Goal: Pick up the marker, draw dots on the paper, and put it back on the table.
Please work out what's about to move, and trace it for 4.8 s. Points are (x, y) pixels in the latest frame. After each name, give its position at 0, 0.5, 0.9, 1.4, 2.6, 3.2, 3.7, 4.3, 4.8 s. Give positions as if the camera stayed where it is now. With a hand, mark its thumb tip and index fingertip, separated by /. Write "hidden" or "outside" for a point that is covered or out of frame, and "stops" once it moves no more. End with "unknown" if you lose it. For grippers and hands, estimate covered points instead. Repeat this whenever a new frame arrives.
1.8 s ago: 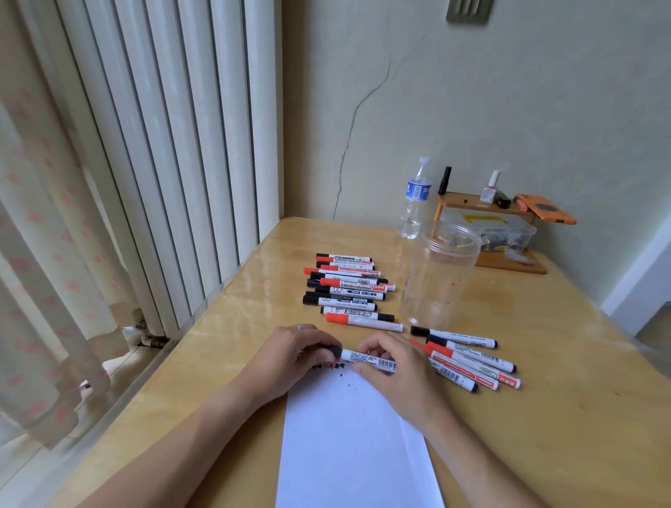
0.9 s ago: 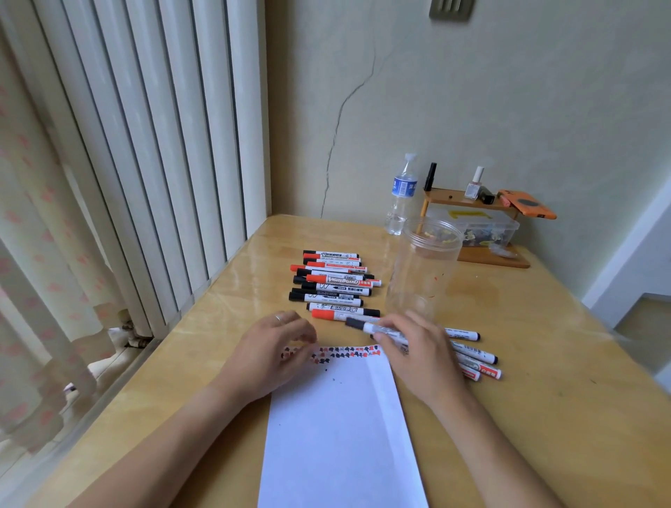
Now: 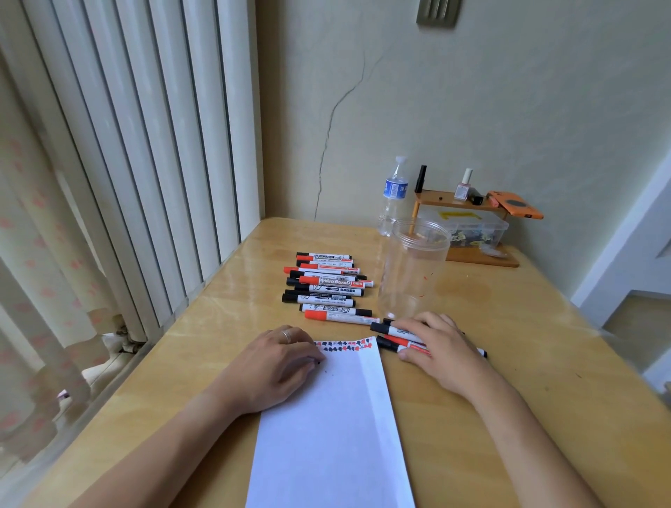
black-capped white marker: (404, 334) (408, 337) (414, 343) (420, 337) (416, 340) (412, 345) stops
red-capped white marker: (342, 317) (342, 317) (342, 317) (342, 317) (342, 317) (342, 317) (342, 317) (343, 315) (317, 321)
red marker cap: (316, 315) (316, 315) (316, 315) (316, 315) (316, 315) (316, 315) (316, 315) (317, 314) (292, 322)
bunch of red and black markers: (425, 341) (440, 353) (427, 351) (430, 339) (428, 338) (434, 339) stops
left hand: (312, 361)/(324, 357) (314, 365)/(325, 358) (310, 368)/(326, 358) (310, 365)/(326, 357) (310, 366)/(326, 357) (310, 364)/(326, 357) (310, 367)/(325, 356) (309, 317)/(313, 310) (284, 321)/(293, 318)
right hand: (399, 348)/(393, 321) (403, 349)/(402, 319) (418, 353)/(407, 320) (420, 351)/(418, 316) (422, 357)/(426, 335) (414, 360)/(414, 346) (334, 349)/(329, 351) (340, 349)/(334, 353) (342, 335)/(339, 330)

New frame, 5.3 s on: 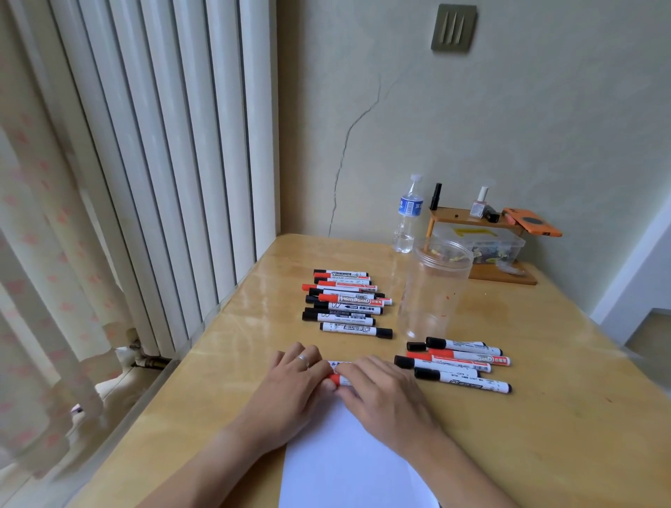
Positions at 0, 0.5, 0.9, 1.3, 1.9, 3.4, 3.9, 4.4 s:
red-capped white marker: (346, 379) (343, 384) (355, 368) (358, 367) (372, 368) (388, 361) stops
red marker cap: (332, 379) (334, 381) (310, 347) (313, 345) stops
left hand: (333, 374)/(327, 383) (333, 373)/(324, 383) (314, 351)/(316, 342) (321, 347)/(317, 332) (329, 386)/(329, 356) (326, 396)/(345, 368) stops
right hand: (340, 380)/(341, 376) (342, 390)/(343, 383) (348, 381)/(358, 375) (367, 377)/(363, 378) (375, 354)/(355, 345) (357, 369)/(372, 374) stops

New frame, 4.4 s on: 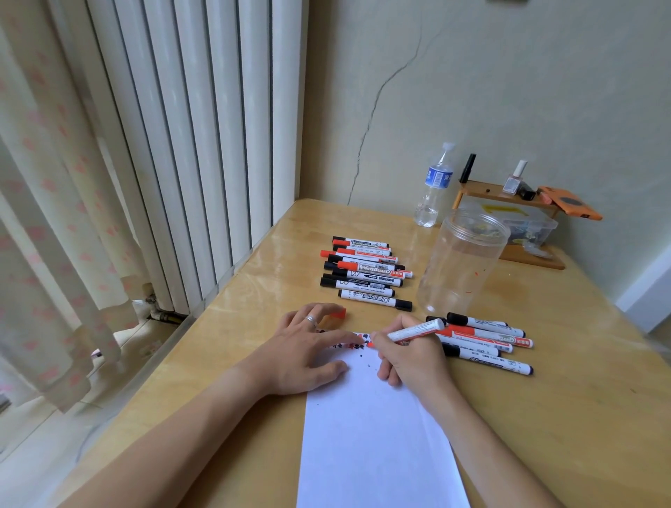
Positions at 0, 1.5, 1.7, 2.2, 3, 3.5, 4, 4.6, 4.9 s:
red-capped white marker: (408, 333) (400, 343) (398, 344) (386, 338) (378, 343) (364, 348) (359, 349) (361, 349) (411, 346)
red marker cap: (338, 313) (341, 328) (342, 333) (339, 330) (345, 335) (347, 344) (347, 348) (347, 347) (388, 340)
left hand: (344, 361)/(363, 337) (333, 330)/(343, 324) (340, 333)/(348, 331) (336, 333)/(345, 328) (341, 328)/(345, 330) (346, 347)/(350, 339) (343, 346)/(347, 345) (350, 336)/(343, 348) (363, 326)/(361, 310)
right hand: (376, 337)/(389, 344) (380, 334)/(376, 334) (373, 337)/(378, 338) (382, 330)/(382, 327) (373, 348)/(376, 339) (368, 353)/(371, 346) (366, 352)/(368, 350) (364, 347)/(362, 347) (415, 346)/(412, 348)

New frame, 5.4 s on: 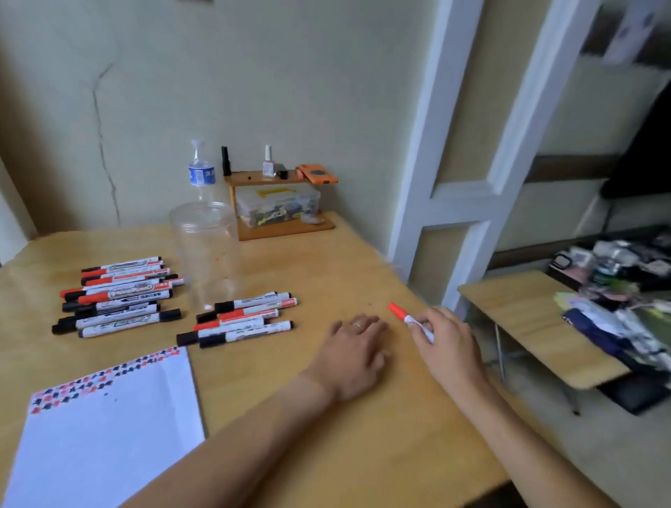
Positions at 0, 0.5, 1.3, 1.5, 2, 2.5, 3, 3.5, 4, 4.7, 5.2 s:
red-capped white marker: (412, 323) (524, 405) hidden hidden hidden hidden hidden hidden hidden hidden hidden
black-capped white marker: (130, 324) (130, 324) (130, 324) (130, 324) (130, 324) (130, 324) (127, 325) (94, 353) (104, 363) (104, 367) (110, 356)
red marker cap: (397, 311) (517, 398) hidden hidden hidden hidden hidden hidden hidden hidden hidden
black marker cap: (170, 315) (170, 315) (170, 315) (170, 315) (170, 315) (170, 315) (156, 315) (71, 321) (76, 365) (51, 366) (59, 355)
left hand: (385, 349)/(386, 320) (462, 360)/(452, 329) (464, 360)/(453, 330) (459, 355)/(446, 335) (226, 388)/(239, 369) (76, 364)/(84, 331) (100, 336)/(99, 331) (97, 380)/(101, 385) (80, 377)/(94, 365) (62, 370)/(74, 368) (73, 356)/(88, 333)
right hand: (412, 323)/(420, 328) (523, 408)/(536, 421) (520, 420)/(515, 421) (532, 371)/(526, 368) (263, 336)/(261, 330) (124, 360)/(133, 364) (124, 360)/(129, 364) (101, 344)/(93, 336) (109, 370)/(106, 361) (99, 374)/(122, 369) (127, 361)/(128, 361)

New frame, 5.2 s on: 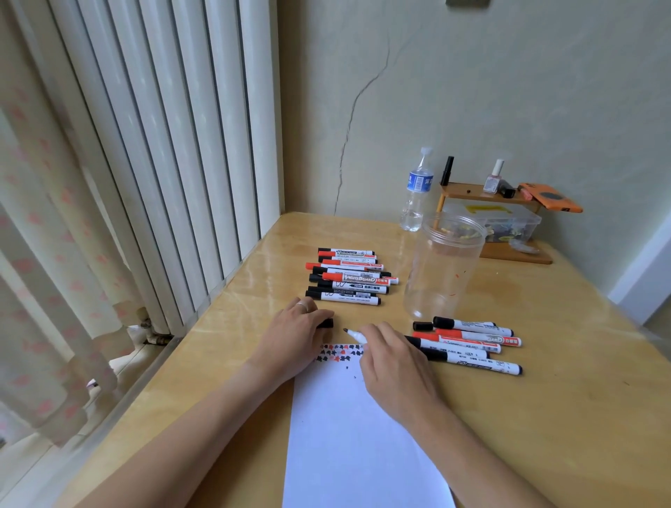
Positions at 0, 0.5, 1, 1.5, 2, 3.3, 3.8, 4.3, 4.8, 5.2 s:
black-capped white marker: (359, 337) (377, 337) (380, 339) (391, 335) (394, 341) (395, 340) (394, 343) (388, 344) (380, 338) (377, 349)
black marker cap: (326, 323) (333, 322) (333, 322) (333, 322) (333, 322) (333, 322) (335, 321) (336, 321) (341, 330) (349, 337)
left hand: (323, 323)/(332, 306) (323, 349)/(325, 338) (338, 366)/(340, 324) (341, 381)/(351, 338) (340, 380)/(352, 338) (341, 379)/(352, 339) (328, 322)/(336, 302) (333, 328)/(341, 321) (346, 336)/(350, 329) (353, 335)/(348, 342)
right hand: (371, 348)/(365, 345) (370, 339)/(361, 331) (361, 341)/(366, 327) (360, 340)/(366, 338) (363, 344)/(371, 351) (365, 344)/(371, 351) (363, 338)/(367, 339) (368, 337)/(372, 334) (386, 319)/(386, 327) (367, 356)/(373, 349)

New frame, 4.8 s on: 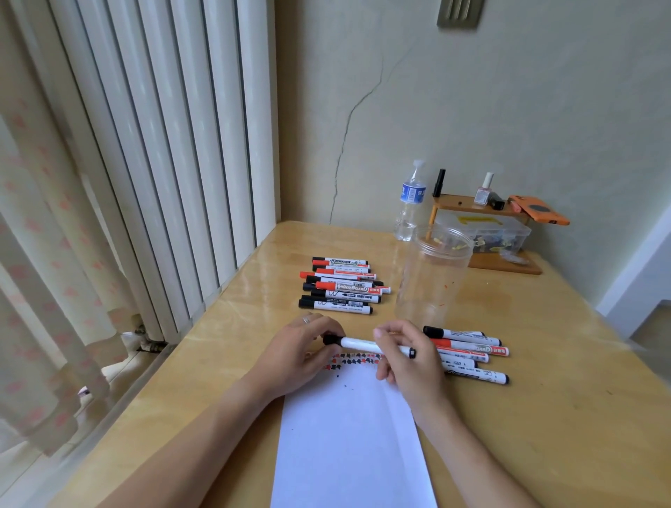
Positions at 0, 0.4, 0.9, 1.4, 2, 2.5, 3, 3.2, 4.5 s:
black-capped white marker: (369, 347) (367, 358) (368, 362) (370, 361) (603, 395) outside hidden hidden hidden
black marker cap: (331, 339) (340, 346) hidden hidden (580, 372) outside hidden hidden hidden
left hand: (337, 345)/(342, 338) (344, 344)/(340, 351) (346, 350)/(336, 355) (346, 348)/(344, 345) (573, 435)/(572, 433) outside outside outside (306, 317)/(320, 305)
right hand: (376, 329)/(376, 336) (357, 365)/(363, 358) (355, 360)/(367, 366) (362, 363)/(367, 362) (608, 413)/(619, 417) outside outside outside (351, 369)/(350, 361)

